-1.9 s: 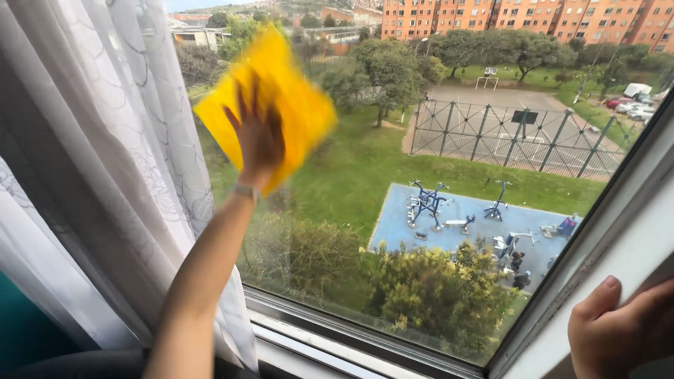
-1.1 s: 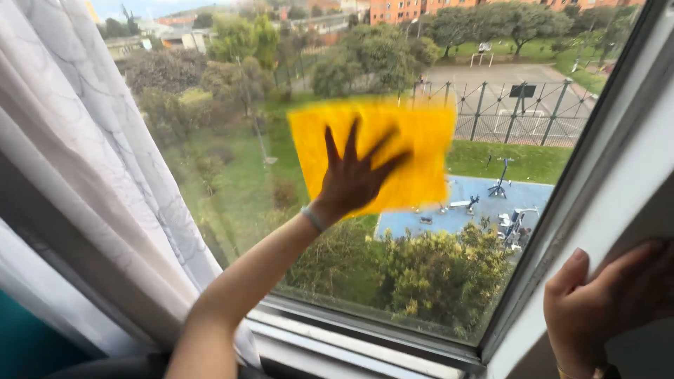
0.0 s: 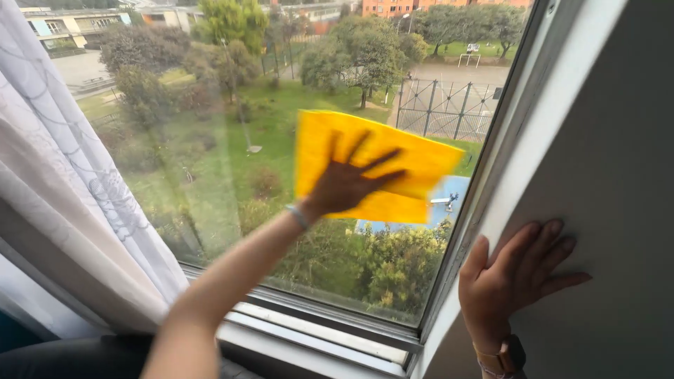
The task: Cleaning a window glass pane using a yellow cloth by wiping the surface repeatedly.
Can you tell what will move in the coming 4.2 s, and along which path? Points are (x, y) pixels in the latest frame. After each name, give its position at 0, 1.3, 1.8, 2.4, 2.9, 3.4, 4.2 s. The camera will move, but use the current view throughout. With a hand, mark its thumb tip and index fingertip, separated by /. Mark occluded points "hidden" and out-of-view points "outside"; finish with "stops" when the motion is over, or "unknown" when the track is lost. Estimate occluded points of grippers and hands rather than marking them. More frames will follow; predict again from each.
yellow cloth: (371, 168) hidden (422, 173) (477, 34) (412, 214) (355, 34) (296, 28)

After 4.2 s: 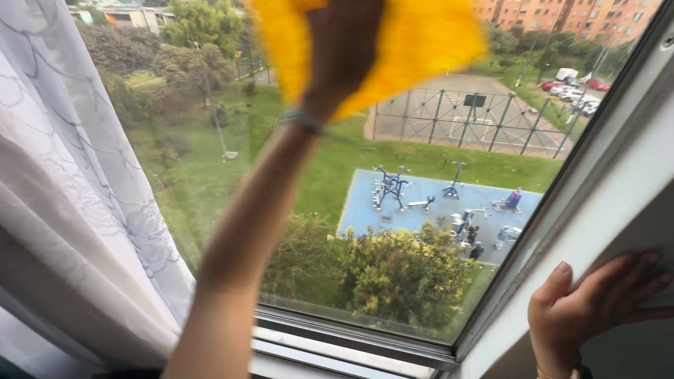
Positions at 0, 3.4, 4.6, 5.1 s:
yellow cloth: (366, 42) hidden hidden (218, 46)
white sheer curtain: (79, 195) (79, 195) outside outside
right hand: (568, 265)/(631, 255) (567, 267)/(607, 257) unknown

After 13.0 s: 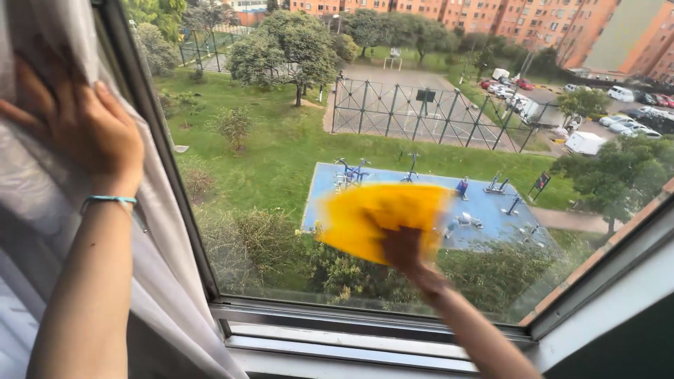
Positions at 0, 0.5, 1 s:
yellow cloth: (384, 221) (373, 31) (515, 100)
white sheer curtain: (84, 211) (46, 210) (51, 207)
right hand: (371, 230)/(367, 205) (406, 51)/(402, 5) (474, 126)/(502, 78)

